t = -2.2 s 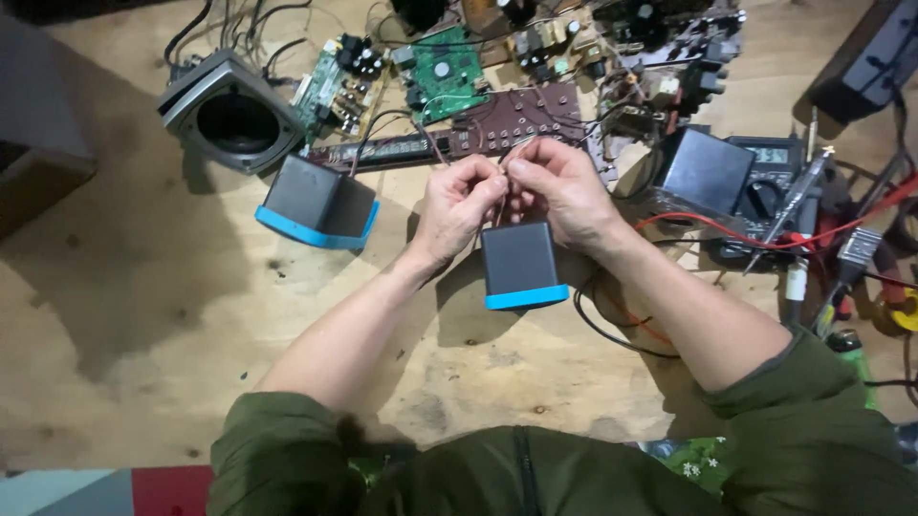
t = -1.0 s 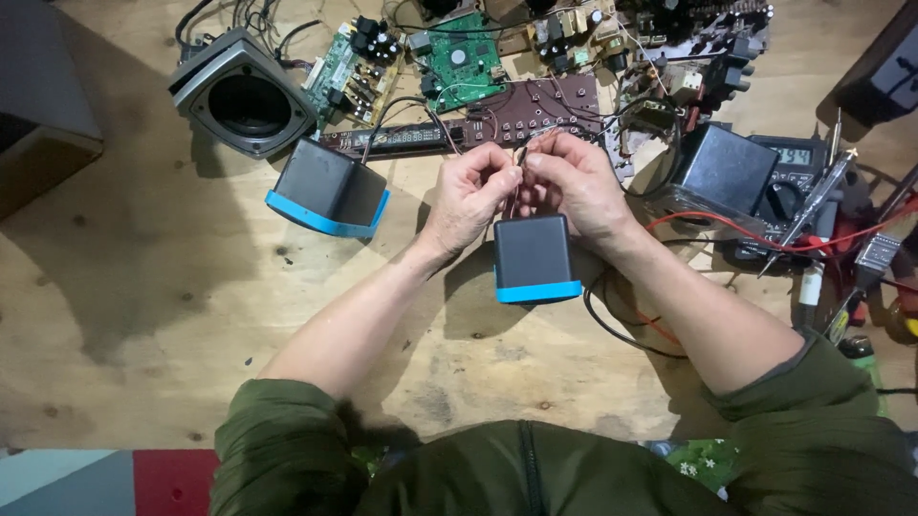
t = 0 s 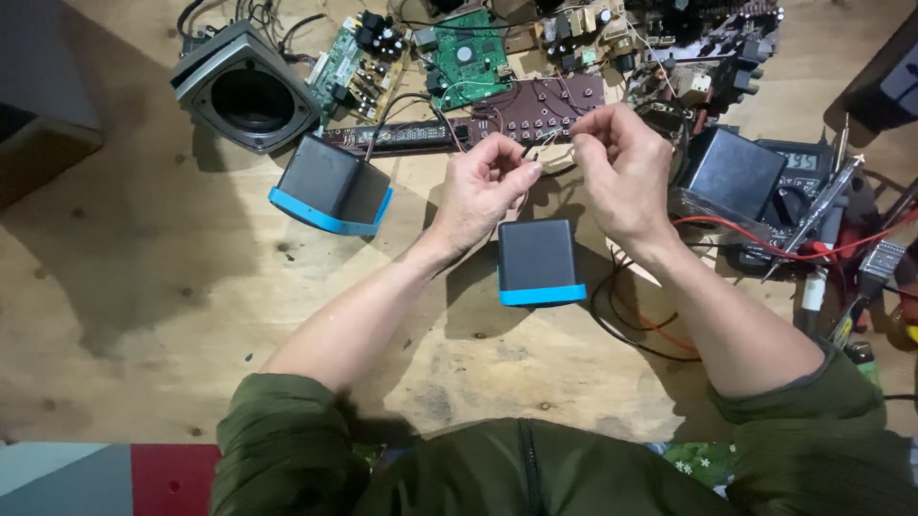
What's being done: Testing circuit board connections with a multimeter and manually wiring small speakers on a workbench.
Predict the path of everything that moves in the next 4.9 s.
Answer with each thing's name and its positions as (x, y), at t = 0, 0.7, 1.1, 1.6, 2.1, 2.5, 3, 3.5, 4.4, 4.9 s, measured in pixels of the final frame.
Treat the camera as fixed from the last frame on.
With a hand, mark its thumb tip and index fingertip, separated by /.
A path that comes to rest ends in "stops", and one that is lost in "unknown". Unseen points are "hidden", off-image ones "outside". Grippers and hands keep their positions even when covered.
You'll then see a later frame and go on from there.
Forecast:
thin black connecting cable: (556, 136) (550, 143) (555, 141) (563, 133) (585, 146) (561, 132) (547, 143) (547, 148) (550, 154) (547, 156)
left hand: (538, 166)/(531, 166) (545, 177)/(539, 173) (539, 175)/(533, 176) (533, 170)/(531, 169) (530, 174)/(527, 175) (527, 172)/(525, 175) (531, 174)/(525, 176) (537, 176)/(530, 155) (540, 181)/(527, 184) (541, 182)/(530, 181)
right hand: (586, 133)/(574, 128) (551, 152)/(553, 154) (557, 147)/(557, 148) (571, 135)/(566, 145) (635, 90)/(620, 110) (571, 126)/(560, 111) (556, 142)/(559, 135) (551, 146)/(555, 139) stops

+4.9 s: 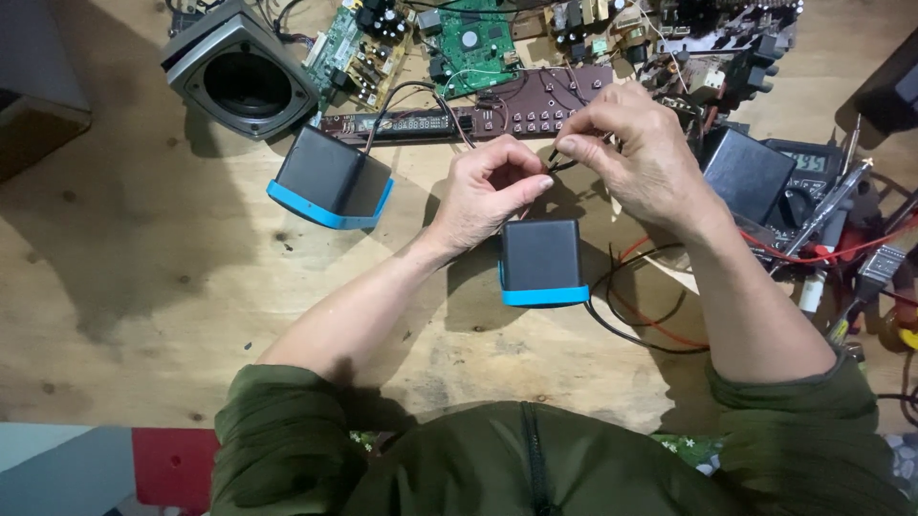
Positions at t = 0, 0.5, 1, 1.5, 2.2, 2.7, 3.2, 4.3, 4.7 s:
left hand: (549, 182)/(538, 181) (549, 182)/(538, 180) (543, 177)/(533, 178) (547, 194)/(529, 179) (541, 193)/(512, 178) (538, 193)/(509, 173) (541, 178)/(549, 171) (545, 185)/(537, 180) (548, 189)/(538, 182)
right hand: (560, 144)/(563, 139) (556, 150)/(561, 145) (558, 154)/(568, 157) (563, 157)/(566, 156) (558, 168)/(559, 166) (554, 160)/(560, 175) (561, 153)/(558, 158) (557, 171)/(563, 170) (553, 172)/(571, 180)

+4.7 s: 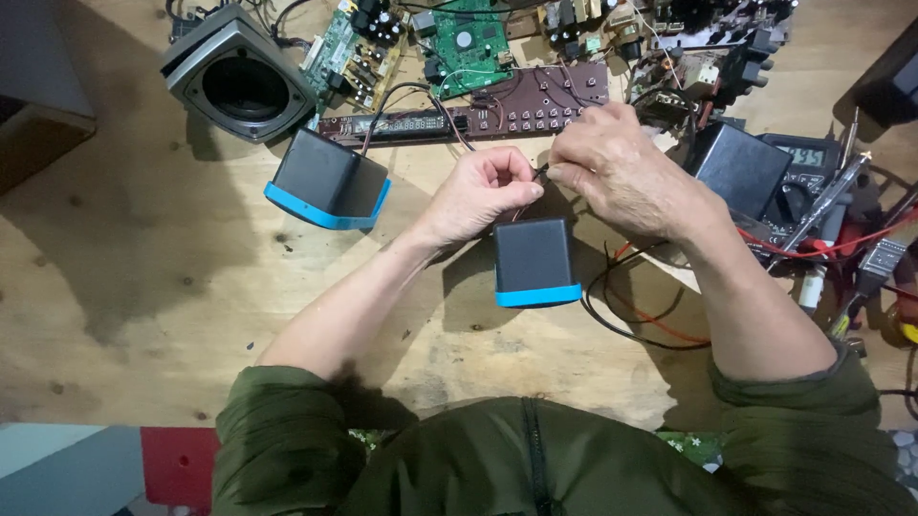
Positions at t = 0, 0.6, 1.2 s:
thin black connecting cable: (545, 168) (542, 172) (577, 155)
right hand: (548, 171)/(566, 180) (544, 177)/(563, 189) (595, 134)/(589, 120)

